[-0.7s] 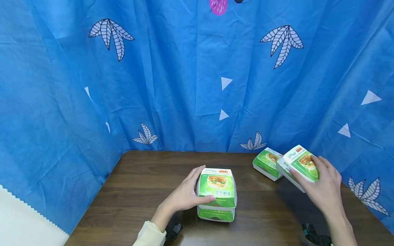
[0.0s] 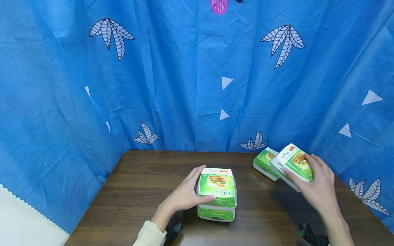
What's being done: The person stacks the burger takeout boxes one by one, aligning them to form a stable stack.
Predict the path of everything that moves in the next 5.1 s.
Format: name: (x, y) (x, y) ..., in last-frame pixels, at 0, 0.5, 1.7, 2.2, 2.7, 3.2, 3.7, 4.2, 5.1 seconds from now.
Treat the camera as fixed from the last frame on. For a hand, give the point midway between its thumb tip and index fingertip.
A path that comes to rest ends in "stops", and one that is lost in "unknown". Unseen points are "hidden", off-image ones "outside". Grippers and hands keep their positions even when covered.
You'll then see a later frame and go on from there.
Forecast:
green and white burger box: (292, 166) (288, 165) (279, 164) (274, 164) (266, 167) (259, 169) (250, 171) (239, 172) (230, 174)
right hand: (299, 164) (295, 162) (285, 162) (278, 164) (269, 167) (262, 169) (252, 171) (239, 173) (230, 174)

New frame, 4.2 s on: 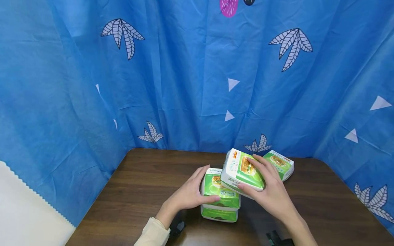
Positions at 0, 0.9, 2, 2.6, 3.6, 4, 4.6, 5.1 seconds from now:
green and white burger box: (243, 173) (234, 174) (226, 175) stops
left hand: (215, 182) (215, 182) (213, 180) (215, 180) (206, 167) (216, 163) (220, 167) (220, 166)
right hand: (244, 174) (234, 174) (226, 177) stops

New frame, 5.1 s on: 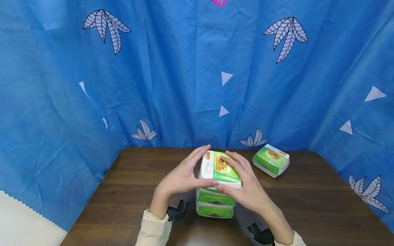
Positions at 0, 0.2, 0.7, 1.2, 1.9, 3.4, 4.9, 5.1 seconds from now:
right hand: (219, 173) (220, 173) (225, 169) (239, 160) (254, 152) (275, 155) (278, 166) (277, 166)

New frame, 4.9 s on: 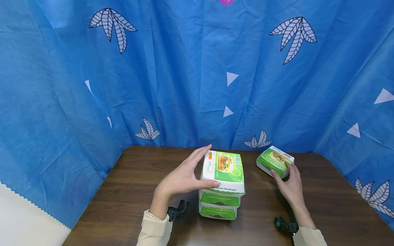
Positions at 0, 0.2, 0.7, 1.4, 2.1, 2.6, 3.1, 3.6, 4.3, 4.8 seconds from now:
green and white burger box: (275, 162) (273, 162) (270, 165) (269, 165) (267, 166) (264, 169) (261, 170) (259, 171) (257, 175) (257, 175)
right hand: (282, 168) (282, 168) (279, 169) (279, 169) (274, 169) (269, 170) (267, 167) (263, 170) (257, 172) (256, 172)

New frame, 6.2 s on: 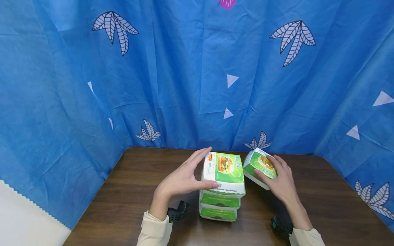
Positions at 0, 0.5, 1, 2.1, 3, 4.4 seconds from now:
green and white burger box: (260, 168) (264, 163) (266, 160) (271, 154) (266, 155) (241, 153)
right hand: (264, 165) (267, 161) (270, 158) (276, 153) (271, 153) (243, 151)

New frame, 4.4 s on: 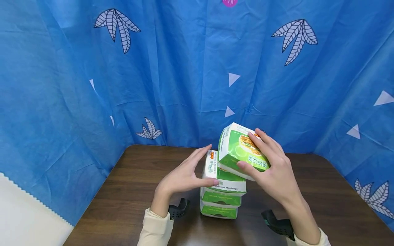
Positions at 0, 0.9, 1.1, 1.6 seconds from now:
green and white burger box: (243, 152) (228, 154) stops
right hand: (244, 150) (228, 154) stops

